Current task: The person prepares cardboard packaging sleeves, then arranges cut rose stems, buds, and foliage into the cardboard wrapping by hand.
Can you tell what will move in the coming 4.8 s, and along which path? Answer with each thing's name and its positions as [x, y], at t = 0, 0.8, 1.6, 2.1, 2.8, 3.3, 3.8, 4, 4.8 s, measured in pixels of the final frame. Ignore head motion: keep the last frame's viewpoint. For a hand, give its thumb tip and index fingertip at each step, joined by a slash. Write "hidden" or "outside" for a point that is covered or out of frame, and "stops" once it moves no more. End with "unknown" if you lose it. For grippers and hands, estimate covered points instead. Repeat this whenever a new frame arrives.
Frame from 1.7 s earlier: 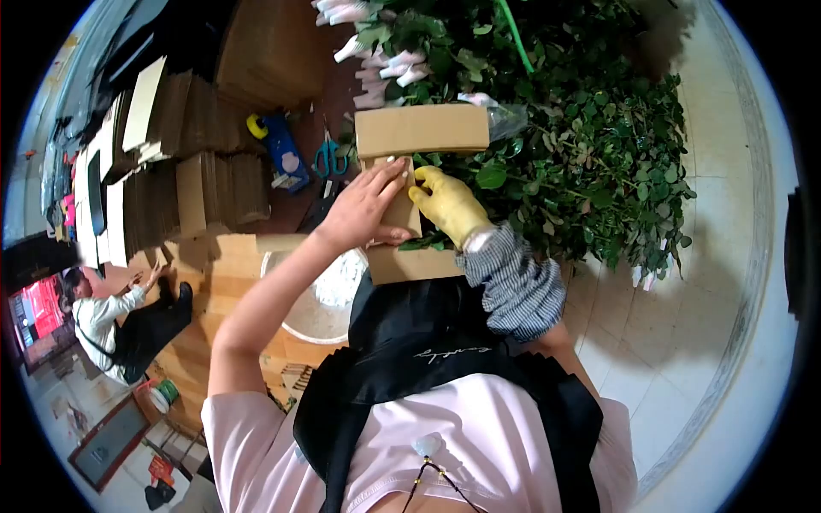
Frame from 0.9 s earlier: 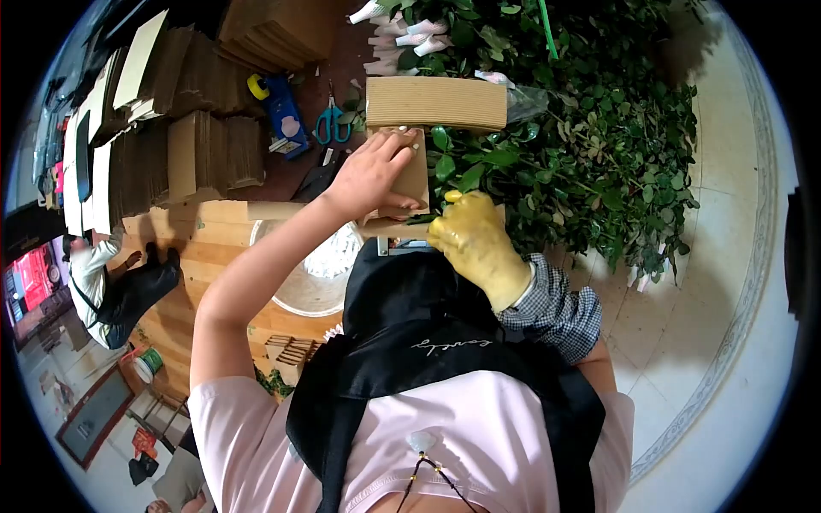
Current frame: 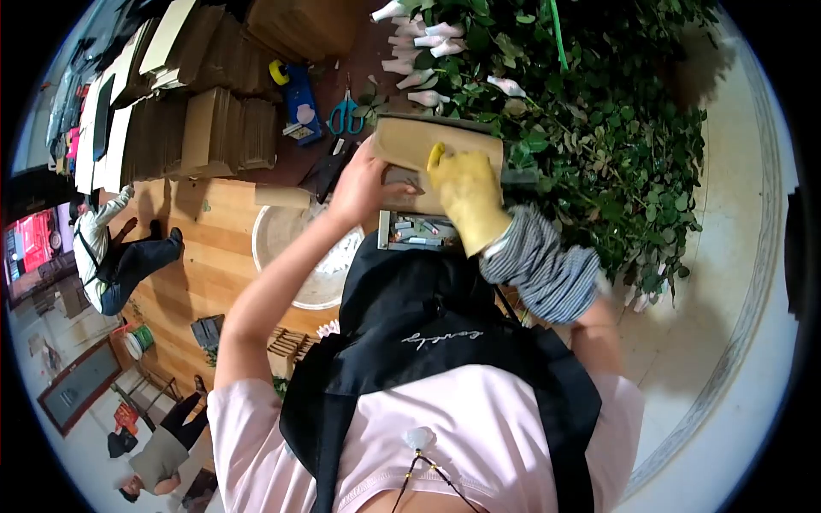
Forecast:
black plier stapler: [330, 167] [330, 167] [369, 197] [348, 221] [351, 167] [358, 145] [519, 235] [509, 208] [606, 228]
left hand: [410, 191]/[404, 145] [352, 189]/[341, 165] [352, 222]/[353, 182] [329, 249]/[324, 210] [343, 163]/[356, 172] [364, 163]/[365, 160] [447, 200]/[460, 161] [446, 200]/[457, 174] [539, 175]/[540, 170]
right hand: [443, 179]/[442, 166] [415, 199]/[402, 162] [421, 193]/[407, 166] [417, 189]/[398, 160] [417, 187]/[399, 157] [415, 186]/[410, 151] [525, 257]/[539, 254] [505, 230]/[509, 240] [598, 245]/[590, 223]

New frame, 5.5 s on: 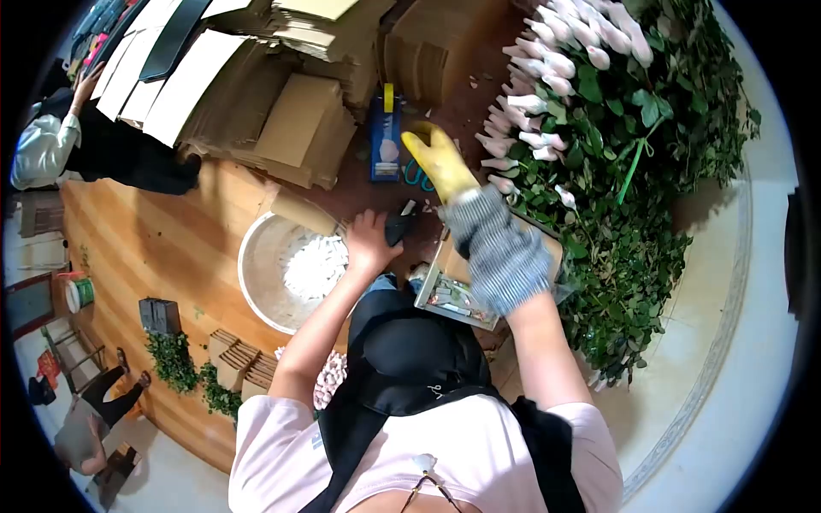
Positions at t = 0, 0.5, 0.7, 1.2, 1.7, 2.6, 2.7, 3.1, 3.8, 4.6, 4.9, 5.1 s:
cardboard-wrapped rose bouquet: [536, 254] [536, 254] [536, 254] [536, 254] [536, 254] [536, 254] [540, 272] [514, 260] [557, 283] [631, 367] [632, 404] [632, 394]
black plier stapler: [398, 226] [377, 216] [395, 208] stops
strip of clear tape: hidden hidden hidden hidden [381, 224] [561, 301] [559, 300] [538, 280] hidden hidden hidden hidden
left hand: [399, 243]/[382, 213] [363, 237]/[352, 216] [355, 240]/[351, 223] [349, 237]/[348, 224] [376, 182]/[384, 188] [564, 270]/[582, 232] [542, 304]/[571, 268] [539, 292]/[563, 278] [532, 300]/[516, 302] [583, 345]/[613, 290] [569, 349]/[598, 301] [561, 323]/[585, 294]
right hand: [407, 133]/[410, 128] [392, 185]/[398, 191] [437, 185]/[430, 189] [444, 185]/[434, 171] [376, 275]/[374, 287] [563, 327]/[549, 330] [555, 329]/[543, 330] [517, 295]/[517, 290] [531, 321]/[527, 311] [609, 375]/[609, 363] [619, 359]/[620, 343] [617, 335]/[617, 317]

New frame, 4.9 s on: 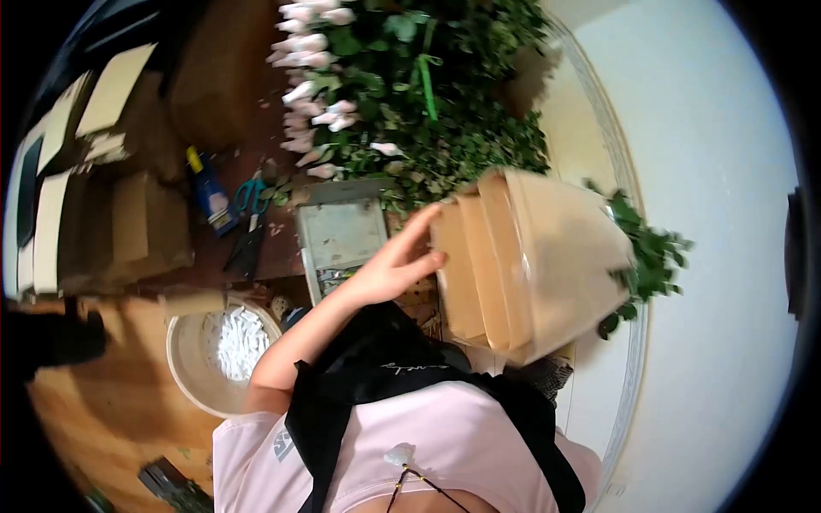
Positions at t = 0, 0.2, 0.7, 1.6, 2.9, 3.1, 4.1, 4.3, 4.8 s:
cardboard-wrapped rose bouquet: [545, 263] [545, 253] [311, 323] [173, 486] [205, 477] stops
left hand: [440, 258]/[439, 203] [417, 243]/[421, 205] [384, 419]/[265, 428] outside outside [278, 510]/[277, 507] [476, 411]/[467, 408] [475, 382]/[477, 383] [229, 320]/[236, 321]
right hand: [513, 239]/[507, 226] [490, 221]/[483, 207] [276, 346]/[257, 326] [191, 512]/[186, 505] [196, 473]/[195, 465] [214, 444]/[214, 434] [471, 281]/[474, 284] [515, 256]/[519, 253] [346, 251]/[338, 228]

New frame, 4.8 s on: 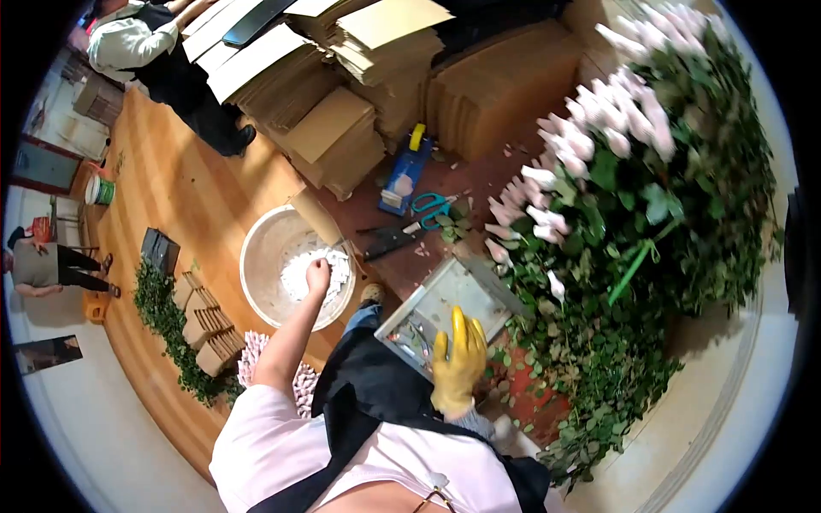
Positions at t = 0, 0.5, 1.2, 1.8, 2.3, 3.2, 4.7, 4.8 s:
teal-handled scissors: [436, 206] [436, 206] [432, 206] [384, 301] [302, 329] hidden [359, 251] [367, 254]
tied stack of corrugated sheets: [316, 217] [316, 217] [316, 217] [316, 217] [316, 217] [333, 206] stops
left hand: [325, 258]/[328, 264] [328, 232]/[318, 242] [444, 206]/[445, 186] [377, 317]/[387, 306] [295, 335]/[290, 324] [324, 222]/[315, 218] stops
right hand: [443, 331]/[458, 309] [441, 324]/[457, 311] [447, 324]/[453, 304] [391, 343]/[410, 309] [296, 348]/[308, 326] [414, 180]/[403, 175] [356, 252]/[351, 253] [360, 261]/[360, 254]

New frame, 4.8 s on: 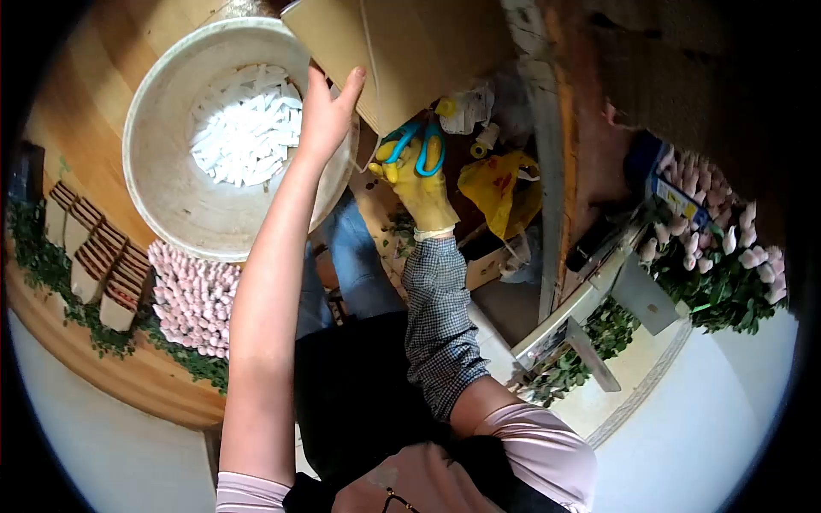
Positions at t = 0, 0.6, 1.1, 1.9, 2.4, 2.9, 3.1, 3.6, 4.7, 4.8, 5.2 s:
teal-handled scissors: [417, 141] [397, 134] [392, 275] [658, 175] [650, 176] stops
tied stack of corrugated sheets: [398, 54] [372, 51] [379, 57] stops
long corrugated cardboard sheet: hidden hidden hidden hidden hidden hidden hidden [374, 37] [204, 318] outside outside
left hand: [360, 68]/[337, 53] [349, 62]/[342, 64] [358, 141]/[349, 136] [655, 200]/[670, 166] [392, 108]/[332, 105] [267, 377]/[268, 375] [309, 405]/[300, 397] [369, 51]/[333, 56] [200, 361]/[203, 354] [235, 507]/[211, 502] [536, 474]/[541, 433]
right hand: [398, 151]/[408, 142] [400, 137]/[391, 126] [382, 292]/[402, 253] [633, 394]/[655, 369] [627, 378]/[640, 354] [634, 379]/[655, 358] [636, 379]/[648, 352] [630, 373]/[646, 352] [592, 419]/[616, 387] [535, 482]/[553, 442] [640, 483]/[649, 504]

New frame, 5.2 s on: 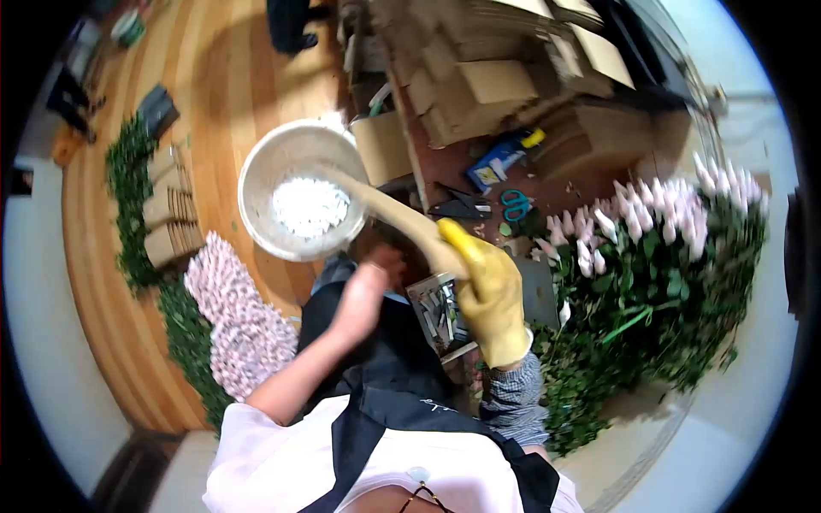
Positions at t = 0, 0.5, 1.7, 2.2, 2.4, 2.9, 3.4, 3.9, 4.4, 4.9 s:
long corrugated cardboard sheet: [395, 215] [466, 317] [487, 297] [490, 304] [505, 307] [486, 296] [487, 301] [478, 308] [488, 298] [474, 289]
small cardboard divider: hidden hidden hidden hidden hidden hidden [511, 75] [494, 285] [472, 283] [471, 274]
left hand: [377, 271]/[387, 250] [360, 259]/[393, 209] [477, 306]/[491, 294] [473, 307]/[501, 291] [473, 310]/[507, 293] [528, 191]/[535, 180] [496, 102]/[493, 66] [503, 275]/[492, 281] [485, 278]/[475, 267] [464, 299]/[475, 288]
right hand: [459, 268]/[445, 234] [540, 339]/[566, 307] [533, 301]/[540, 291] [528, 294]/[542, 272] [473, 337]/[482, 320] [473, 328]/[509, 296] [473, 332]/[508, 299] [491, 319]/[501, 300] [491, 308]/[503, 286] [549, 319]/[570, 301]

